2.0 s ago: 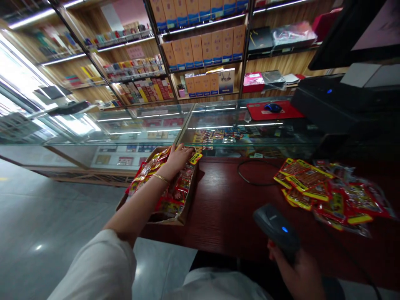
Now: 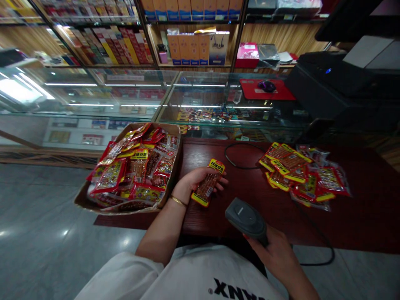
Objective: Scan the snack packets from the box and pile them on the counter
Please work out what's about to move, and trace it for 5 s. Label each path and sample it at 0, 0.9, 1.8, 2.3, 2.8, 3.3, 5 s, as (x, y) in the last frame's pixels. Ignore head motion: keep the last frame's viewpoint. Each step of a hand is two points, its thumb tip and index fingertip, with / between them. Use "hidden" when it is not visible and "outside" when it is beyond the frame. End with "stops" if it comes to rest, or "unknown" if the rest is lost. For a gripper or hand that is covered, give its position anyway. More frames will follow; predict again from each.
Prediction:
black handheld barcode scanner: (246, 220) (282, 224) (262, 214) (264, 215) (266, 206) (271, 203) (267, 215)
yellow-edged snack packet: (208, 182) (291, 161) (291, 161) (291, 161) (291, 161) (291, 161) hidden
clear packet of dark red snack: (170, 142) (170, 142) (200, 151) (216, 164) (217, 157) (223, 162) (303, 162)
left hand: (220, 174)/(225, 176) (245, 163)/(248, 154) (196, 147)/(196, 148) (218, 158)/(216, 155) (222, 161)/(223, 152) (226, 168)/(231, 157) (151, 178)/(157, 164)
right hand: (247, 233)/(242, 222) (271, 236)/(267, 238) (256, 229)/(254, 232) (257, 228)/(257, 230) (260, 219)/(256, 223) (262, 213)/(257, 218) (258, 231)/(255, 231)

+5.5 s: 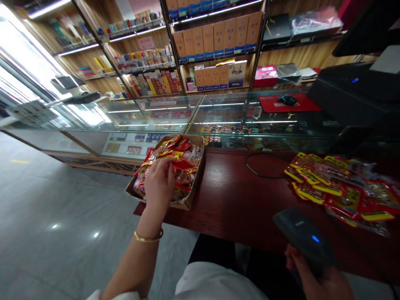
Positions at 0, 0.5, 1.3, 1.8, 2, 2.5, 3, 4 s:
black handheld barcode scanner: (304, 238) (293, 236) (279, 230) (282, 232) (282, 231) (319, 251) (343, 250) (291, 213)
red-edged snack packet: (182, 165) (235, 198) (232, 179) (233, 180) (233, 179) (281, 197) (383, 234) (383, 234)
left hand: (172, 166)/(176, 163) (228, 196)/(226, 189) (237, 182)/(237, 178) (237, 183)/(237, 179) (236, 183)/(237, 179) (285, 199)/(284, 195) (310, 207)/(311, 201) (187, 162)/(186, 161)
right hand: (292, 252)/(288, 258) (283, 251)/(281, 255) (275, 245)/(274, 245) (276, 246)/(276, 251) (277, 245)/(276, 245) (309, 262)/(305, 273) (327, 260)/(320, 272) (283, 228)/(281, 234)

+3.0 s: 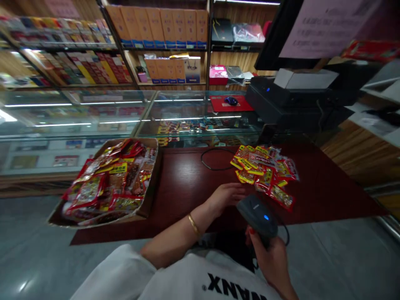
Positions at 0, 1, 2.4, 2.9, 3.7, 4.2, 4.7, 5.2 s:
black handheld barcode scanner: (258, 217) (231, 199) (218, 216) (227, 211) stops
clear packet of dark red snack: hidden hidden (188, 184) (208, 177) (261, 183) stops
yellow-edged snack packet: hidden hidden (124, 180) (124, 180) (124, 180) (125, 177) (167, 178) (168, 180)
left hand: (242, 191)/(243, 186) (137, 172)/(137, 171) (188, 182)/(191, 178) (211, 180)/(210, 175) (140, 182)/(140, 173) (130, 175)/(133, 169) (173, 178)/(173, 173) (172, 181)/(171, 175)
right hand: (249, 228)/(248, 237) (224, 213)/(225, 218) (219, 228)/(215, 217) (226, 223)/(224, 220) (222, 222)/(223, 226) (223, 221)/(226, 227) stops

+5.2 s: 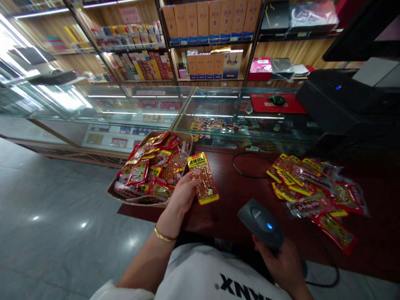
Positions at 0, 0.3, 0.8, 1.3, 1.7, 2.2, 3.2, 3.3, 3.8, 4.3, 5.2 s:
black handheld barcode scanner: (261, 223) (262, 224) (254, 228) (251, 233) (271, 232) (269, 229) (264, 223) (264, 221) (254, 225) (259, 223) (258, 223)
yellow-edged snack packet: (203, 178) (195, 186) (205, 188) (206, 190) (245, 172) (273, 159) stops
red-edged snack packet: hidden hidden (161, 189) (161, 189) (161, 189) (161, 189) (162, 164) (185, 169) (209, 183) (207, 180) (206, 180)
left hand: (204, 179)/(204, 172) (194, 170)/(204, 176) (209, 184)/(213, 181) (210, 187)/(214, 184) (246, 169)/(247, 166) (221, 169)/(224, 162) (169, 162)/(165, 160) (184, 166)/(182, 163) (208, 186)/(211, 175) (205, 183)/(200, 174) (206, 175)/(199, 173)
right hand: (255, 238)/(256, 245) (256, 238)/(256, 244) (252, 243)/(249, 233) (252, 248)/(246, 231) (267, 244)/(263, 236) (261, 242)/(261, 243) (259, 237)/(259, 241) (258, 236)/(258, 241) (251, 240)/(248, 230) (255, 237)/(253, 232) (256, 237)/(254, 235)

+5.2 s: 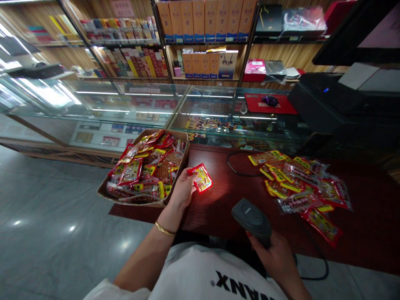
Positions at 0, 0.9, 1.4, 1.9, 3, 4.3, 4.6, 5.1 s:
black handheld barcode scanner: (251, 220) (254, 220) (253, 220) (252, 220) (249, 217) (264, 218) (267, 222) (252, 213)
red-edged snack packet: (201, 178) (209, 179) (210, 179) (211, 180) (210, 179) (240, 173) (276, 160) (282, 157)
left hand: (201, 174)/(195, 172) (209, 174)/(203, 172) (210, 175)/(205, 172) (211, 176)/(206, 173) (211, 175)/(206, 173) (239, 168)/(236, 166) (273, 159)/(274, 157) (156, 184)/(164, 177)
right hand: (250, 233)/(248, 232) (252, 233)/(248, 227) (252, 233)/(248, 226) (252, 233)/(248, 226) (248, 228)/(246, 226) (259, 228)/(257, 229) (262, 233)/(263, 243) (245, 227)/(247, 231)

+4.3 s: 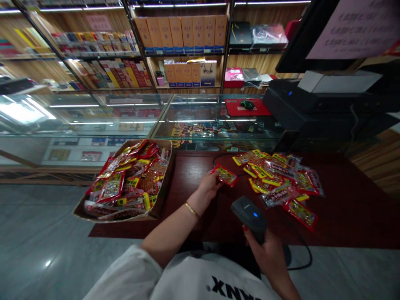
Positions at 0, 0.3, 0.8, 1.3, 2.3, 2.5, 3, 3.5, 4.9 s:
black handheld barcode scanner: (249, 216) (252, 219) (238, 213) (239, 213) (241, 217) (241, 215) (242, 214) (230, 221) (226, 221)
red-edged snack packet: (224, 175) (255, 159) (262, 156) stops
yellow-edged snack packet: (149, 181) (149, 181) (149, 181) (139, 185) (192, 198) (193, 194) (192, 194) (191, 199) (201, 191)
left hand: (223, 170)/(220, 169) (253, 158)/(253, 157) (140, 197)/(148, 188) (136, 180)/(137, 179) (194, 194)/(197, 189) (197, 195)/(194, 181) (190, 199)/(200, 194) (188, 199)/(195, 202) (197, 190)/(204, 184)
right hand: (245, 227)/(244, 228) (248, 231)/(250, 241) (233, 228)/(236, 232) (233, 227)/(236, 231) (236, 229)/(238, 237) (235, 229)/(239, 238) (236, 229)/(240, 239) (229, 235)/(228, 227) (226, 232)/(224, 229)

